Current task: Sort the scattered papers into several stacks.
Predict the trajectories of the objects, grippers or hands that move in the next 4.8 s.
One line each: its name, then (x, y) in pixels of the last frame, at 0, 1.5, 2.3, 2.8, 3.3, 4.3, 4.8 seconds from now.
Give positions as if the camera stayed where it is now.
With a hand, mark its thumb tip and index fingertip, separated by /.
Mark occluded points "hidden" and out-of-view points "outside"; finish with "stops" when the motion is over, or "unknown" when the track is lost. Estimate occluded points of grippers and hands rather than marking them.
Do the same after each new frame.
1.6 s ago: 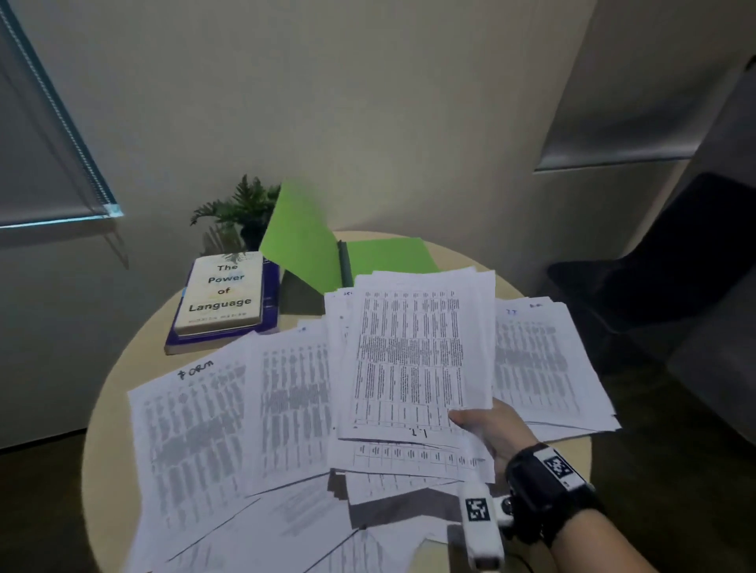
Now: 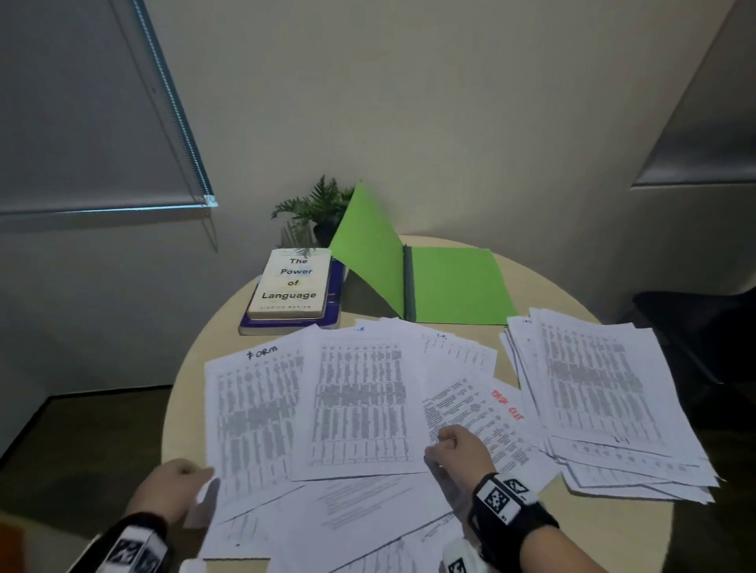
sheaf of papers headed FORM: (254, 419) (263, 415) (251, 432) (292, 433) (282, 421) (281, 427) (289, 429)
printed table sheets: (360, 399) (363, 396) (318, 407) (303, 411) (267, 417) (271, 422) (275, 426)
papers with red TASK LIST heading: (490, 425) (490, 425) (490, 425) (490, 425) (490, 425) (439, 435) (500, 395)

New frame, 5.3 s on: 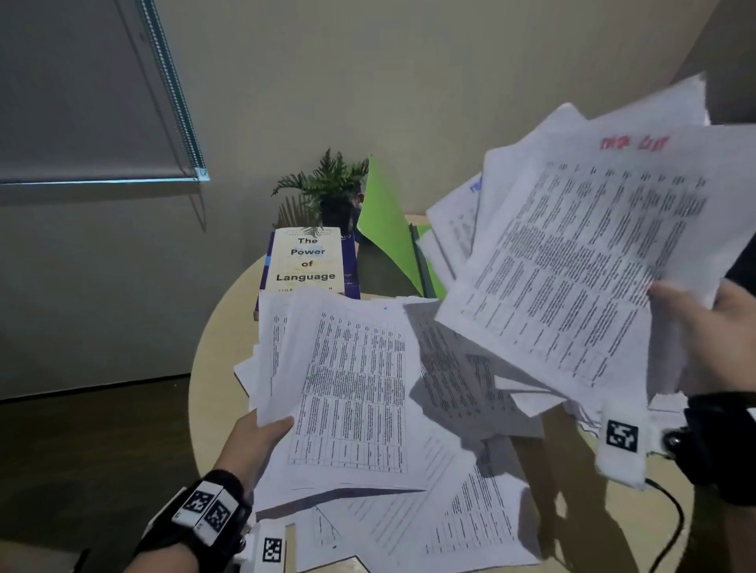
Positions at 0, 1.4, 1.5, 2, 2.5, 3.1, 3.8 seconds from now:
sheaf of papers headed FORM: (345, 396) (279, 392) (272, 390) (319, 412) (316, 415) (288, 404) (282, 402)
papers with red TASK LIST heading: (585, 260) (405, 413) (412, 414) (384, 447) (376, 446) (319, 405) (308, 392)
sheet with black TASK LIST heading: (449, 366) (449, 366) (449, 366) (449, 366) (449, 366) (449, 366) (498, 312)
left hand: (291, 419)/(293, 405) (295, 401)/(299, 395) (287, 398)/(292, 395) (318, 404)/(322, 406) (316, 444)/(295, 442) (268, 430)/(263, 419) (268, 422)/(263, 415)
right hand: (653, 279)/(647, 272) (462, 433)/(454, 425) (471, 433)/(465, 424) (423, 444)/(427, 447) (434, 414)/(442, 406) (446, 404)/(482, 388) (554, 376)/(552, 377)

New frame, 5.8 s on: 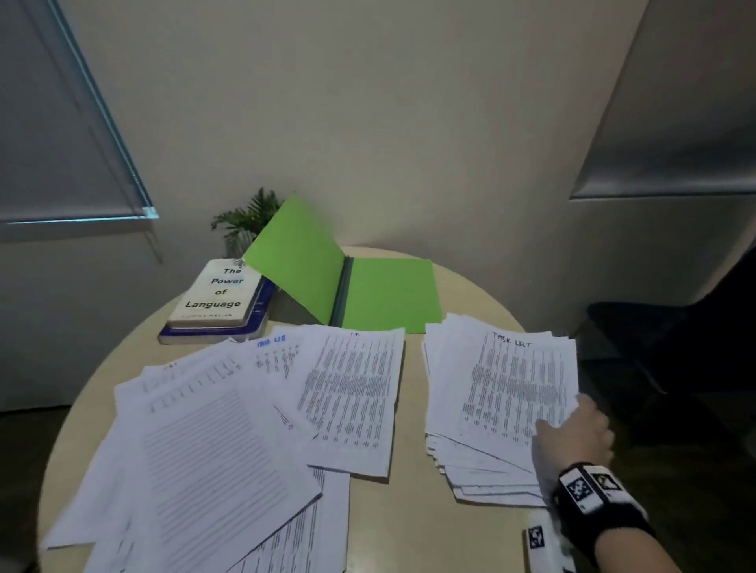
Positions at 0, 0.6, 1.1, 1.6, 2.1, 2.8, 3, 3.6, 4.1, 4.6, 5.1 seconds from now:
sheaf topped by paragraph text page: (213, 473) (213, 473) (171, 449) (157, 452) (150, 453) (113, 450) (118, 459) (66, 460) (58, 453) (83, 431) (99, 414)
table sheets headed I.T.: (348, 396) (348, 396) (348, 396) (348, 396) (325, 394) (301, 450) (281, 476) (255, 448) (229, 450) (213, 447) (293, 363)
right hand: (540, 425)/(577, 400) (348, 480)/(339, 469) (291, 447)/(288, 452) (268, 463)/(276, 468) (315, 438)/(367, 426) (336, 504)/(341, 511) (290, 529)/(339, 513) (287, 490)/(293, 479) (252, 492)/(289, 459) (248, 488)/(252, 479) (309, 406)/(324, 396)

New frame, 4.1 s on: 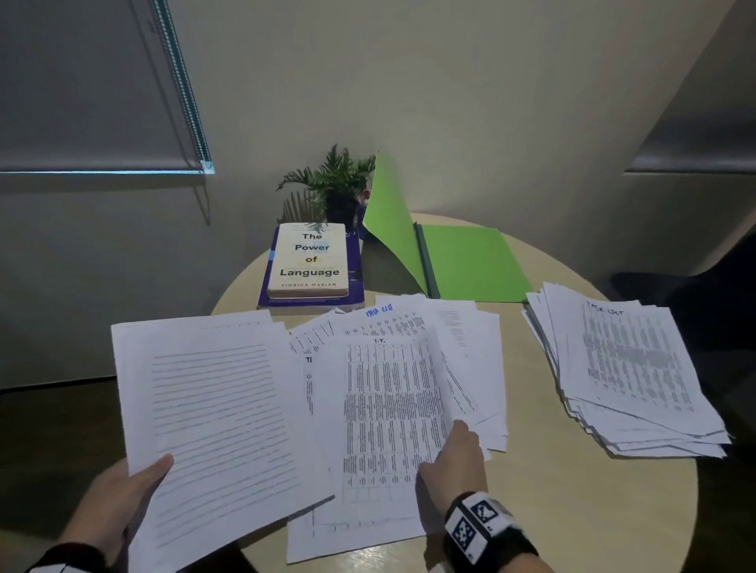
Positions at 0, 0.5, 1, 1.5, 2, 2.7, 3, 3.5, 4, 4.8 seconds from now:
sheaf topped by paragraph text page: (215, 431) (245, 408) (271, 391) (300, 374) (258, 390) (217, 389) (219, 384) (230, 381) (261, 367) hidden
table sheets headed I.T.: (384, 419) (374, 418) (462, 333) (389, 373) (338, 379) (303, 373) (311, 371) (321, 373) (354, 357) hidden
papers with blue TASK LIST heading: (387, 323) (387, 323) (387, 323) (387, 323) (387, 323) (429, 384) (467, 377) (542, 339) (521, 332) (417, 406)
left hand: (175, 459)/(175, 449) (204, 427)/(210, 418) (222, 405)/(231, 395) (291, 381)/(308, 384) (267, 425)/(266, 405) (239, 433)/(238, 417) (242, 428)/(240, 413) (250, 433)/(250, 414) (287, 415)/(293, 404) (387, 434)/(380, 408)
right hand: (427, 459)/(451, 426) (425, 455)/(431, 447) (507, 375)/(511, 365) (423, 451)/(412, 407) (444, 391)/(465, 375) (482, 422)/(500, 413) (530, 400)/(527, 399) (618, 389)/(606, 404) (600, 392)/(585, 394) (479, 423)/(476, 393)

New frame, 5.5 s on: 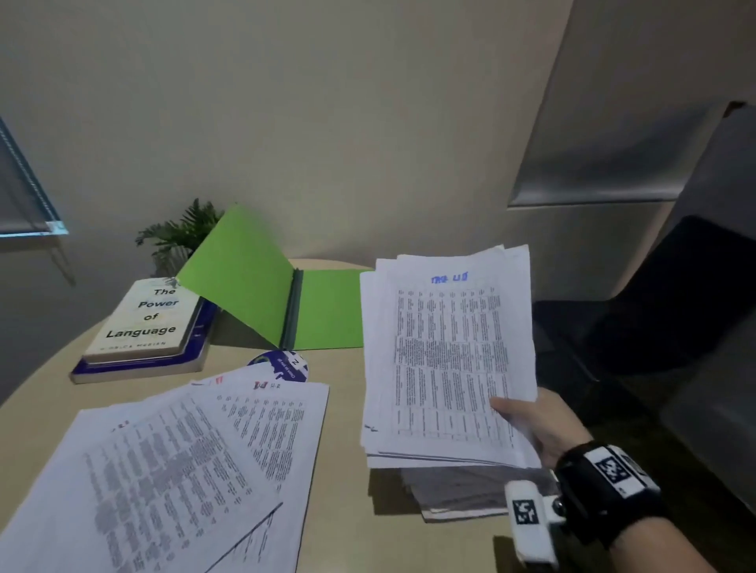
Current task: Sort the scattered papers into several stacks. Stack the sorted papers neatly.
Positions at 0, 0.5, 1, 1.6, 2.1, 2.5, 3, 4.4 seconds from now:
papers with blue TASK LIST heading: (369, 433) (461, 406) stops
sheaf of faintly printed pages: (53, 496) (53, 496) (53, 496) (50, 507) (15, 516) outside outside hidden
table sheets with small red headings: (177, 473) (177, 473) (177, 473) (144, 485) (139, 478) (124, 482) (86, 437) (165, 494)

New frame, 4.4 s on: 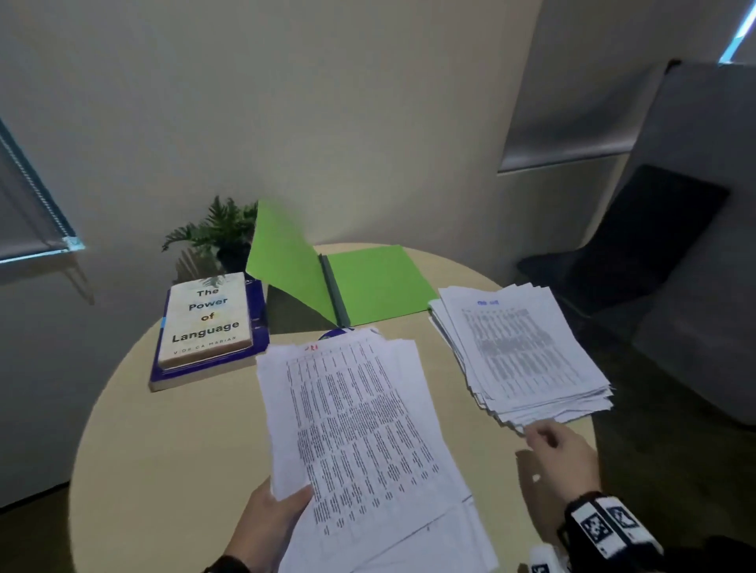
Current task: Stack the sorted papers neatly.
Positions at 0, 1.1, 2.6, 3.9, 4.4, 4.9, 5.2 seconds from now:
thick stack of printed papers: (520, 352) (516, 352) (536, 325) (540, 325) (543, 327) (546, 320) (554, 325)
table sheets with small red headings: (360, 437) (514, 343) (539, 335) (548, 339) (550, 341) (547, 333) (556, 342)
left hand: (321, 490)/(313, 467) (486, 353)/(475, 355) (511, 330)/(475, 309) (511, 330)/(470, 303) (509, 325)/(469, 302) (519, 315)/(475, 289) (513, 271)/(490, 248)
right hand: (529, 433)/(523, 444) (564, 370)/(557, 357) (581, 316)/(576, 300) (593, 251)/(592, 245) (619, 263)/(613, 241) (586, 294)/(586, 270) (578, 306)/(580, 285)

